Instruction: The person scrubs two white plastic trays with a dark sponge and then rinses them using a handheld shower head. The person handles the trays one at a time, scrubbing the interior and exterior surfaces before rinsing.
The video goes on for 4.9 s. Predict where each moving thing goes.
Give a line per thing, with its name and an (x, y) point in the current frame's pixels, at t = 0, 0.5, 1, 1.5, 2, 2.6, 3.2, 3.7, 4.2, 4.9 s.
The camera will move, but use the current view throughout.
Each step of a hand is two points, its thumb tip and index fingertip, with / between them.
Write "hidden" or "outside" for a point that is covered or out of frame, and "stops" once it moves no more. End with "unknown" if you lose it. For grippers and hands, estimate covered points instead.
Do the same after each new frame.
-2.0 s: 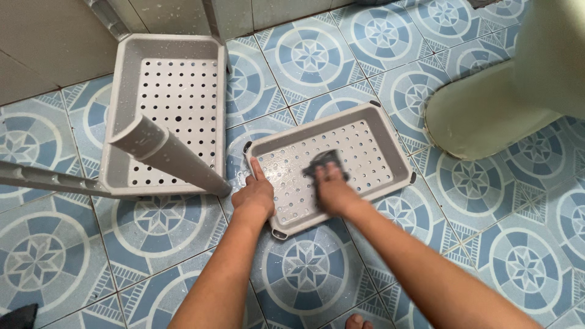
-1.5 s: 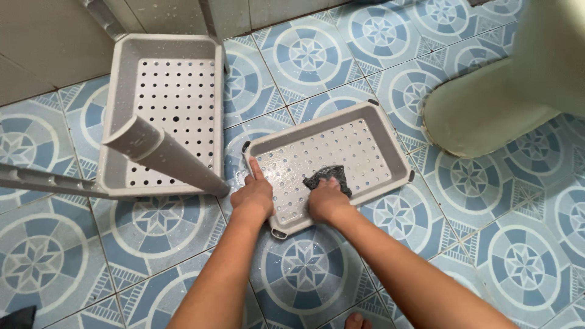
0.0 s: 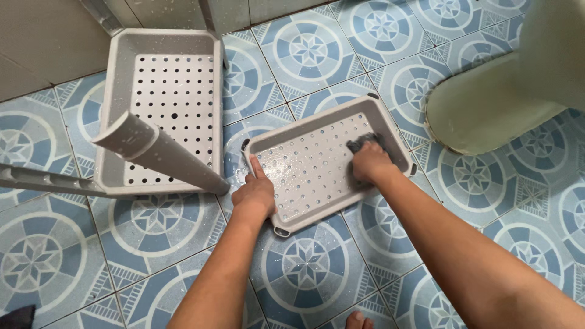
dark scrubbing sponge: (365, 145) (361, 149) (358, 126) (339, 131) (354, 119) (359, 124) (338, 131) (374, 165) (339, 150) (321, 173)
right hand: (360, 164)/(368, 141) (351, 166)/(362, 141) (360, 144)/(357, 121) (347, 144)/(337, 125) (355, 133)/(361, 111) (359, 136)/(362, 117) (341, 138)/(336, 122) (372, 171)/(368, 170) (322, 171)/(328, 144) (313, 201)/(319, 168)

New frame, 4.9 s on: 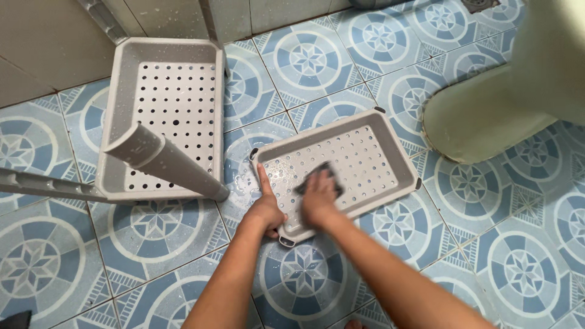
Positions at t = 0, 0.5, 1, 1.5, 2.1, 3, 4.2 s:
dark scrubbing sponge: (319, 181) (358, 178) (299, 215) (331, 199) (370, 183) (377, 180) (364, 150)
right hand: (310, 208)/(317, 176) (365, 183)/(362, 177) (314, 212)/(308, 210) (334, 198)/(332, 196) (374, 182)/(374, 182) (356, 195)/(370, 184) (348, 165)/(360, 142)

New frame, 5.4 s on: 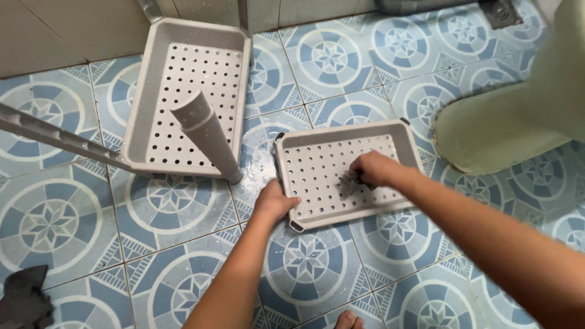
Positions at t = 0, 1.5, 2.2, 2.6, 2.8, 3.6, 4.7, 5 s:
white perforated plastic tray: (349, 175) (391, 136) (397, 136) (391, 133) (391, 135) (381, 133) (360, 140) (365, 141)
dark scrubbing sponge: (353, 181) (378, 116) (358, 115) (368, 110) (383, 109) (326, 119) (404, 107) (346, 118)
left hand: (300, 200)/(282, 178) (333, 149)/(313, 107) (339, 149)/(312, 108) (338, 150)/(306, 103) (340, 152)/(308, 105) (320, 146)/(302, 105) (278, 155)/(291, 119) (277, 156)/(290, 120)
right hand: (362, 178)/(350, 175) (382, 120)/(367, 105) (361, 133)/(355, 104) (367, 119)/(359, 109) (376, 120)/(370, 108) (336, 134)/(327, 109) (401, 123)/(397, 108) (347, 141)/(341, 115)

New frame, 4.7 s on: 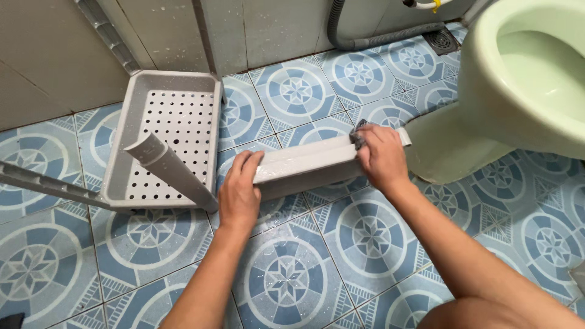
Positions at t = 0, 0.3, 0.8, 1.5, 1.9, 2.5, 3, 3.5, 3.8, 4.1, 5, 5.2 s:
white perforated plastic tray: (324, 166) (330, 166) (329, 166) (326, 165) (324, 167) (333, 165) (327, 161) (329, 138) (333, 137) (326, 139) (348, 121) (344, 120)
dark scrubbing sponge: (360, 134) (310, 147) (368, 133) (368, 130) (372, 131) (326, 143) (419, 111) (410, 90) (377, 88) (364, 91) (320, 92) (309, 92)
left hand: (252, 186)/(260, 152) (252, 187)/(259, 153) (251, 186)/(258, 153) (251, 187)/(258, 153) (249, 187)/(258, 153) (257, 187)/(262, 153) (239, 194)/(248, 158) (257, 203)/(249, 173) (296, 174)/(277, 133) (290, 139)/(278, 99) (313, 126)/(298, 109) (294, 138)/(280, 103)
right hand: (360, 148)/(354, 135) (313, 168)/(305, 146) (364, 140)/(361, 134) (364, 139)/(360, 132) (366, 145)/(361, 132) (323, 162)/(319, 147) (430, 111)/(424, 99) (395, 100)/(394, 74) (371, 110)/(365, 86) (354, 105)/(337, 70) (273, 133)/(267, 120) (322, 98)/(310, 80)

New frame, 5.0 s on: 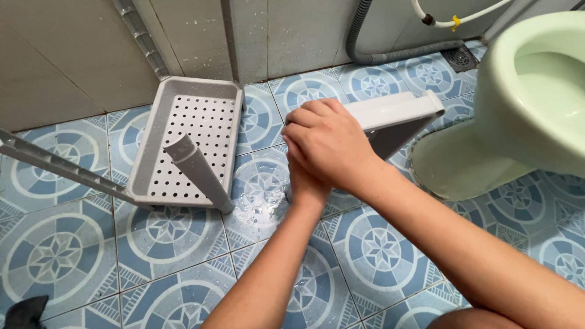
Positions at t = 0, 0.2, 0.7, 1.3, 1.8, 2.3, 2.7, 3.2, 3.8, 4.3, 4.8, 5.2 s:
white perforated plastic tray: (366, 135) (362, 134) (354, 132) (353, 133) (342, 144) (347, 138) (352, 136) (341, 145) (340, 142) (330, 142) (348, 160) (351, 161)
dark scrubbing sponge: (342, 107) (332, 106) (309, 98) (305, 108) (376, 99) (288, 109) (332, 105) (380, 100) (326, 106) (407, 116) (362, 118) (327, 142)
left hand: (332, 138)/(319, 121) (313, 148)/(303, 114) (301, 136)/(287, 113) (300, 138)/(290, 114) (293, 148)/(285, 116) (288, 127)/(294, 116) (313, 147)/(296, 128) (289, 152)/(280, 123) (293, 149)/(287, 121) (279, 156)/(272, 138) (281, 197)/(239, 180) (299, 189)/(273, 151)
right hand: (295, 142)/(291, 130) (343, 113)/(333, 95) (303, 127)/(297, 112) (310, 124)/(302, 104) (376, 102)/(368, 96) (278, 138)/(276, 115) (278, 152)/(280, 149) (378, 99)/(372, 95) (327, 115)/(319, 105) (402, 101)/(388, 88) (354, 146)/(344, 118) (327, 163)/(312, 144)

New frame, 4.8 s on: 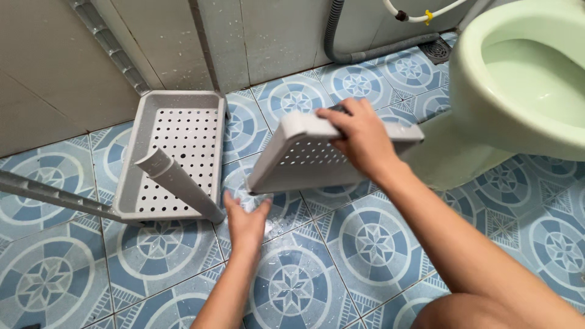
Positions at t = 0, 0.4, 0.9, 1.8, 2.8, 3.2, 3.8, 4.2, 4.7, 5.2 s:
white perforated plastic tray: (329, 155) (334, 156) (337, 159) (342, 160) (336, 164) (336, 165) (341, 162) (341, 163) (339, 160) (332, 165)
dark scrubbing sponge: (339, 112) (308, 140) (275, 155) (299, 156) (315, 156) (323, 152) (277, 169) (304, 159) (273, 168) (325, 147)
left hand: (268, 198)/(225, 185) (286, 188)/(256, 152) (268, 177)/(268, 160) (281, 184)/(270, 163) (274, 191)/(265, 170) (276, 193)/(266, 168) (285, 178)/(271, 169) (281, 191)/(271, 169) (281, 182)/(267, 171) (267, 191)/(258, 169)
right hand: (335, 141)/(321, 114) (310, 160)/(293, 143) (279, 169)/(272, 144) (303, 163)/(297, 151) (320, 165)/(311, 148) (325, 160)/(319, 146) (278, 179)/(275, 163) (309, 165)/(308, 156) (280, 179)/(276, 164) (327, 157)/(324, 144)

